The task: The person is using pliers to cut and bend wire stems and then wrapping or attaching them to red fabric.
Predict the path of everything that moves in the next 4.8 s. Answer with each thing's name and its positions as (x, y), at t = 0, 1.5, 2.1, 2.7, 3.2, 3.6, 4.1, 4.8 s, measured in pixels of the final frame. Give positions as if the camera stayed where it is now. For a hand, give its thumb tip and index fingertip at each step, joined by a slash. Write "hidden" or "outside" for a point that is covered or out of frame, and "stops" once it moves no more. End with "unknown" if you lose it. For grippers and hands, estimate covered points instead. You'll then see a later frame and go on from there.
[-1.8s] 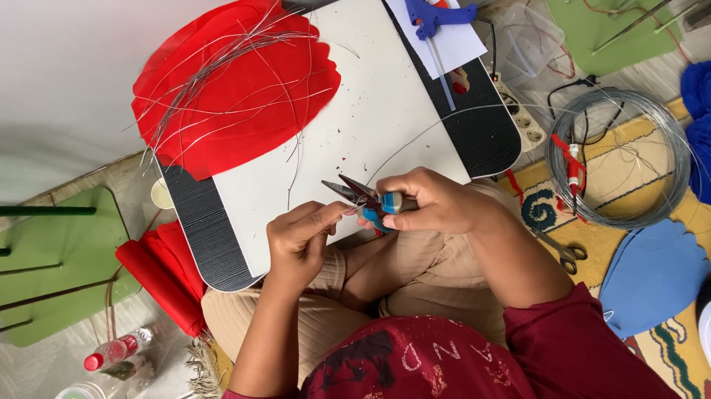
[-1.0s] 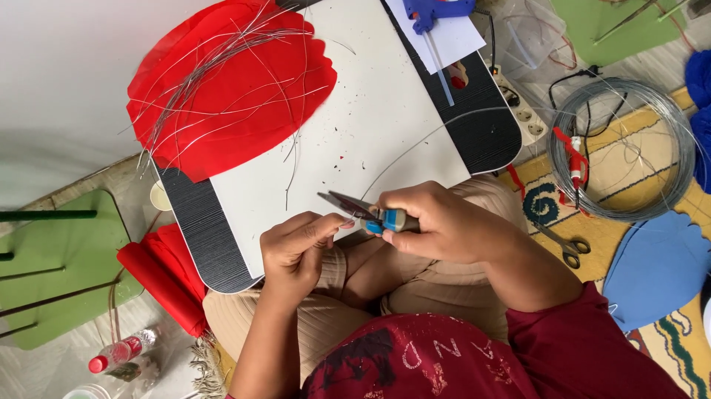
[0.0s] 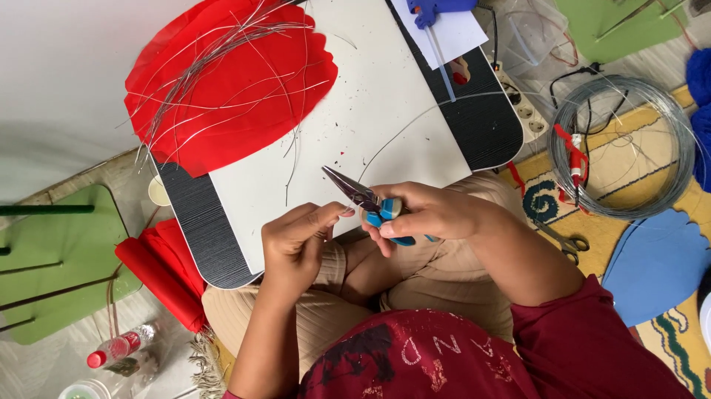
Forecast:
blue-handled needle-nose pliers: (372, 204) (368, 186) (358, 165) (353, 168) (355, 170) (357, 177) (362, 176) (380, 147)
long wire strand from the coil: (420, 117) (412, 111) (435, 105) (437, 102) (426, 110) (431, 121) (429, 111) (429, 88)
cut piece of thin wire: (342, 214) (336, 201) (336, 186) (262, 283) (271, 270) (331, 185) (340, 186) (329, 172)
left hand: (331, 212)/(349, 208) (325, 205)/(341, 195) (327, 191)/(338, 176) (331, 188)/(336, 169) (329, 168)/(344, 171) (338, 179)/(352, 185) (342, 187)/(353, 188) (328, 178)/(334, 170)
right hand: (382, 231)/(373, 235) (360, 207)/(363, 194) (363, 171)/(363, 160) (351, 181)/(357, 164) (346, 192)/(360, 195) (355, 199)/(372, 202) (354, 197)/(356, 167) (367, 160)/(382, 160)

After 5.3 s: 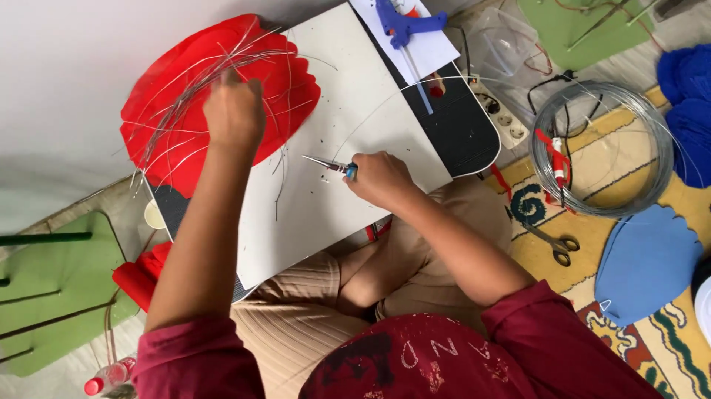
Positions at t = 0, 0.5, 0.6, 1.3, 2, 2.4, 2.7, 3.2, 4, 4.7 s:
long wire strand from the coil: (405, 89) (410, 103) (411, 105) (386, 115) (334, 183) (317, 210) (316, 217) (317, 222) (309, 214) (347, 232)
cut piece of thin wire: (228, 69) (309, 214) (309, 215) (306, 212) (300, 216) (309, 223) (312, 218) (311, 219) (295, 207) (308, 219)
left hand: (250, 95)/(254, 93) (340, 154)/(347, 159) (336, 156)/(345, 160) (307, 159)/(317, 175) (238, 195)/(262, 191) (281, 198)/(289, 178) (302, 200)/(305, 185) (303, 200)/(313, 196) (270, 194)/(281, 192) (236, 184)/(222, 182)
right hand: (351, 178)/(360, 176) (349, 179)/(353, 174) (351, 183)/(354, 174) (347, 196)/(350, 166) (340, 185)/(333, 186) (324, 213)/(315, 215) (324, 217)/(314, 222) (324, 219)/(314, 223) (327, 223)/(306, 202) (353, 234)/(350, 248)

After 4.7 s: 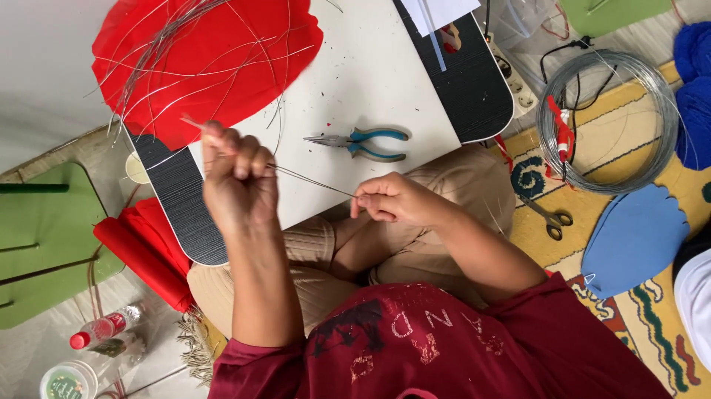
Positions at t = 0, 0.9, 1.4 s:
long wire strand from the coil: (353, 196) (367, 201) (384, 195)
cut piece of thin wire: (311, 181) (356, 204) (377, 197)
left hand: (231, 137)/(215, 135) (353, 215)/(355, 201) (377, 196)/(384, 198)
right hand: (359, 200)/(354, 214) (366, 189)/(370, 203) (387, 188)/(393, 196)

